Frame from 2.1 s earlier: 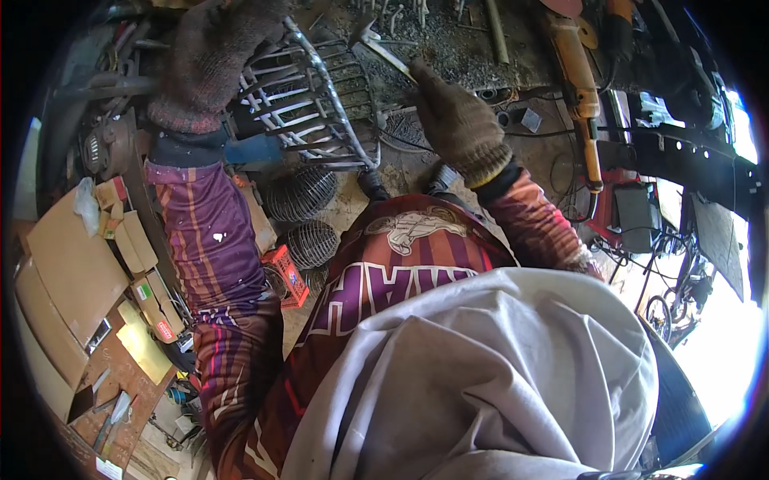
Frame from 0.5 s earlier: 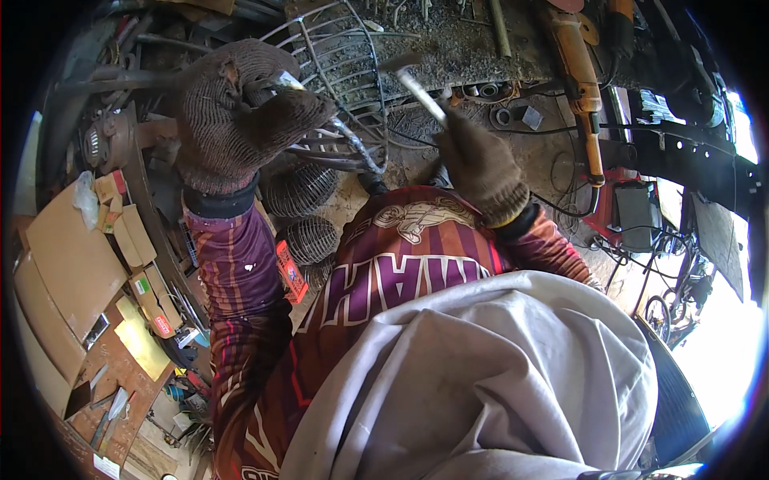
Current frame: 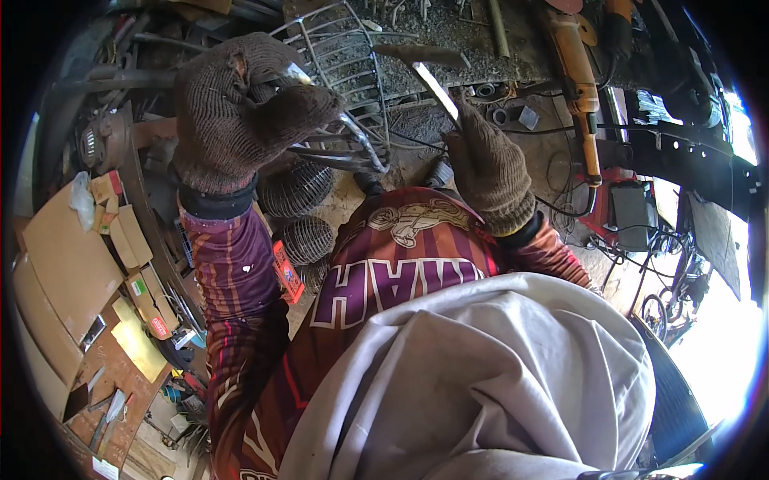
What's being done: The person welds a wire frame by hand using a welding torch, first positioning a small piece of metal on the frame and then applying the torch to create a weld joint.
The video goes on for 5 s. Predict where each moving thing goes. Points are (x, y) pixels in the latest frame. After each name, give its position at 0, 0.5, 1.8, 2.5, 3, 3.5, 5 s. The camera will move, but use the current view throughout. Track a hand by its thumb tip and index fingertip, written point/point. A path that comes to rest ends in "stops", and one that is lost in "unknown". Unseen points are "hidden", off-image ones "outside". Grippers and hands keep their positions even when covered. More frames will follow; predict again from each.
welded wire cage frame: (333, 82) (339, 78) (341, 82) (335, 85) (325, 69) (319, 75) (322, 67)
metal chipping hammer: (436, 89) (426, 88) (432, 121) (417, 119) (450, 96) (415, 96) (427, 85)
left hand: (292, 94)/(304, 50) (312, 102)/(311, 49) (302, 108)/(302, 52) (298, 117)/(291, 76) (340, 132)/(298, 81) (328, 154)/(302, 99) (330, 117)/(303, 75)
right hand: (450, 139)/(457, 101) (447, 139)/(451, 102) (455, 164)/(451, 120) (450, 163)/(444, 123) (457, 147)/(457, 125) (438, 136)/(436, 102) (433, 124)/(434, 96)

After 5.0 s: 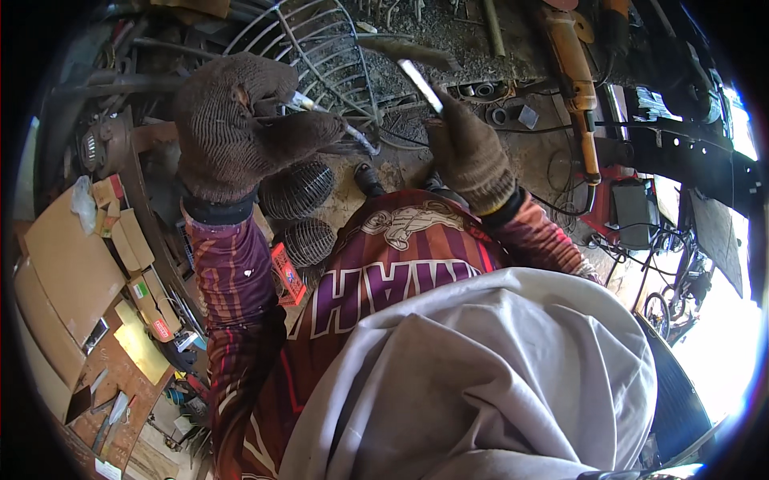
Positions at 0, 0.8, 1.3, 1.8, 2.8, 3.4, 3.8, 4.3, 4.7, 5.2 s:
welded wire cage frame: (315, 72) (315, 71) (321, 55) (322, 59) (316, 66) (307, 76) stops
metal chipping hammer: (422, 86) (411, 60) (403, 66) (407, 65) (408, 59) (422, 82) (418, 86) (414, 102) (422, 91) (415, 88)
left hand: (323, 121)/(296, 81) (307, 87)/(286, 63) (310, 76)/(288, 54) (320, 75)/(299, 49) (319, 84)/(291, 52) (345, 163)/(298, 113) (340, 177)/(308, 115) (349, 177)/(309, 117) (350, 175)/(305, 118) (351, 167)/(313, 115)
right hand: (429, 126)/(429, 97) (425, 106)/(429, 74) (420, 106)/(423, 76) (425, 105)/(429, 78) (423, 101)/(427, 79) (442, 130)/(442, 97) (434, 128)/(438, 96) (429, 136)/(430, 107) (434, 133)/(436, 99) (433, 125)/(436, 95)

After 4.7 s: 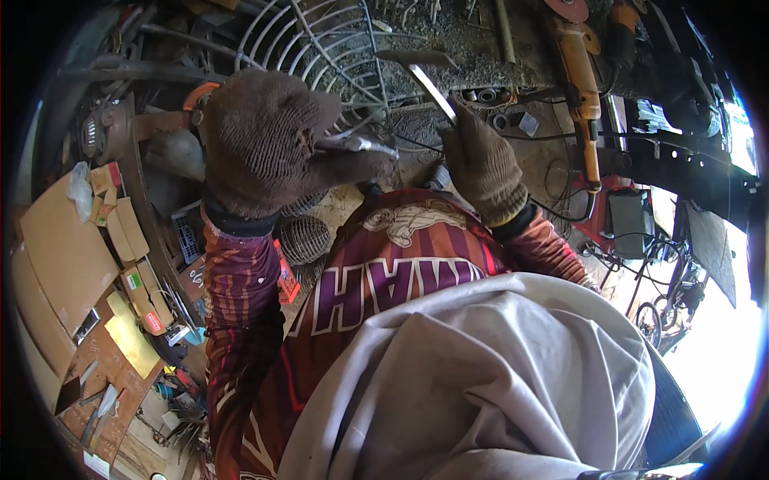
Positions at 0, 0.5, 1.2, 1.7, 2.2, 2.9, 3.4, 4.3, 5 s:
welded wire cage frame: (320, 72) (324, 71) (321, 63) (317, 82) (317, 81) (328, 74) (254, 92) (296, 124) (280, 136)
metal chipping hammer: (434, 92) (425, 89) (437, 76) (428, 107) (439, 102) (434, 94) (486, 97) (478, 100) (477, 101)
left hand: (361, 171)/(322, 109) (363, 162)/(330, 107) (360, 151)/(319, 101) (361, 179)/(334, 127) (371, 181)/(341, 127) (380, 162)/(347, 120) (167, 134)/(198, 104) (229, 184)/(257, 161) (236, 182)/(257, 164)
right hand: (443, 134)/(447, 101) (442, 127)/(446, 98) (443, 120)/(448, 96) (443, 145)/(444, 115) (447, 142)/(450, 110) (450, 131)/(453, 106) (476, 137)/(481, 124) (474, 137)/(483, 117) (471, 138)/(482, 115)

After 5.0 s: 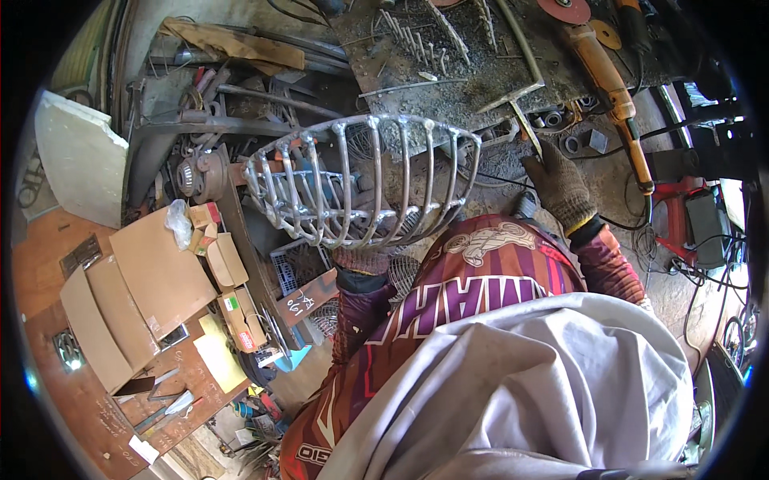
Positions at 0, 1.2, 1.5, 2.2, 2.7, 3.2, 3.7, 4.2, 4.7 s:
welded wire cage frame: (364, 180) (385, 182) (386, 184) (401, 191) (415, 185) (421, 184) stops
metal chipping hammer: (526, 127) (528, 126) (529, 126) (534, 117) (523, 148) (497, 152) (502, 158) (474, 153) (479, 151)
left hand: (330, 220)/(347, 205) (355, 227)/(364, 211) (351, 220)/(359, 212) (357, 218)/(379, 211) (377, 206)/(395, 189) (419, 214)/(420, 200) (421, 217)/(424, 202) (420, 213)/(425, 199) (415, 214)/(420, 199)
right hand: (527, 163)/(535, 139) (526, 160)/(536, 141) (528, 159)/(538, 139) (541, 152)/(548, 132) (529, 176)/(526, 164) (504, 177)/(502, 158) (509, 179)/(504, 150) (489, 176)/(485, 150) (492, 171)/(487, 142)

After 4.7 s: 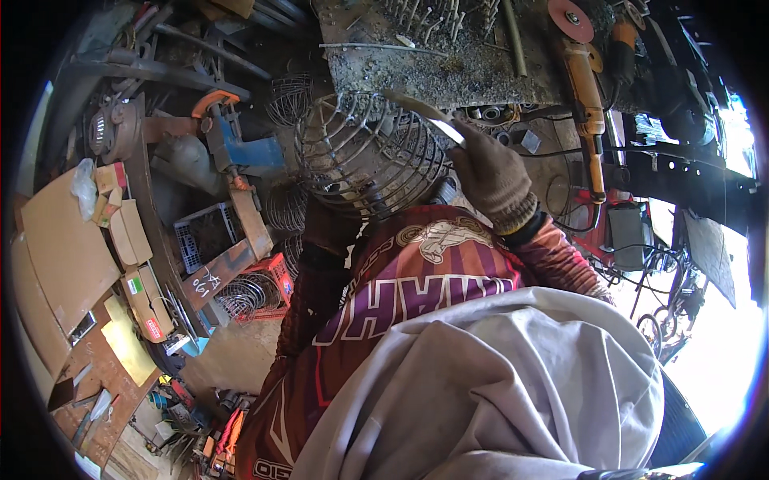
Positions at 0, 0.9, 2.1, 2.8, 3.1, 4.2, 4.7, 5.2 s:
welded wire cage frame: (370, 155) (373, 156) (372, 157) (378, 157) (375, 158) (354, 143) (359, 138) (366, 138)
metal chipping hammer: (446, 130) (431, 113) (452, 101) (427, 102) (419, 109) (456, 120) (449, 108) (474, 130)
left hand: (354, 188)/(360, 172) (353, 186)/(360, 171) (328, 175)/(348, 156) (324, 172)/(354, 155) (320, 176)/(340, 157) (297, 182)/(330, 191) (304, 179)/(328, 197) (379, 206)/(366, 209)
right hand: (456, 153)/(457, 122) (451, 150)/(453, 120) (457, 140)/(460, 107) (447, 142)/(452, 116) (445, 140)/(448, 113) (457, 156)/(461, 125) (460, 148)/(463, 119) (472, 161)/(476, 131)

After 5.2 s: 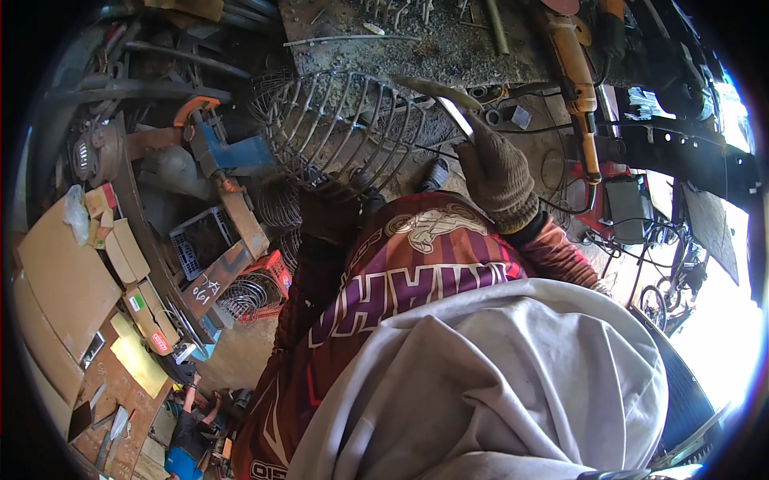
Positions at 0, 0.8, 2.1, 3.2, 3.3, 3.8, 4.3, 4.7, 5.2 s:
welded wire cage frame: (345, 132) (347, 133) (323, 124) (298, 120) (298, 116) (300, 104) (283, 164) (309, 283) (308, 270)
metal chipping hammer: (455, 116) (472, 126) (505, 64) (497, 69) stops
left hand: (365, 201)/(352, 204) (365, 193)/(361, 198) (261, 161)/(285, 145) (206, 151)/(229, 119) (209, 145)/(233, 115) (213, 124)/(242, 100) (214, 209)/(221, 176) (291, 319)/(280, 307) (298, 287)/(295, 281)
right hand: (455, 149)/(457, 117) (468, 153)/(471, 136) (506, 93)/(498, 94) (527, 97)/(565, 73) (519, 109)/(558, 83) (462, 176)/(492, 142) (445, 150)/(452, 111) (399, 177)/(386, 141) (364, 143)/(350, 111)

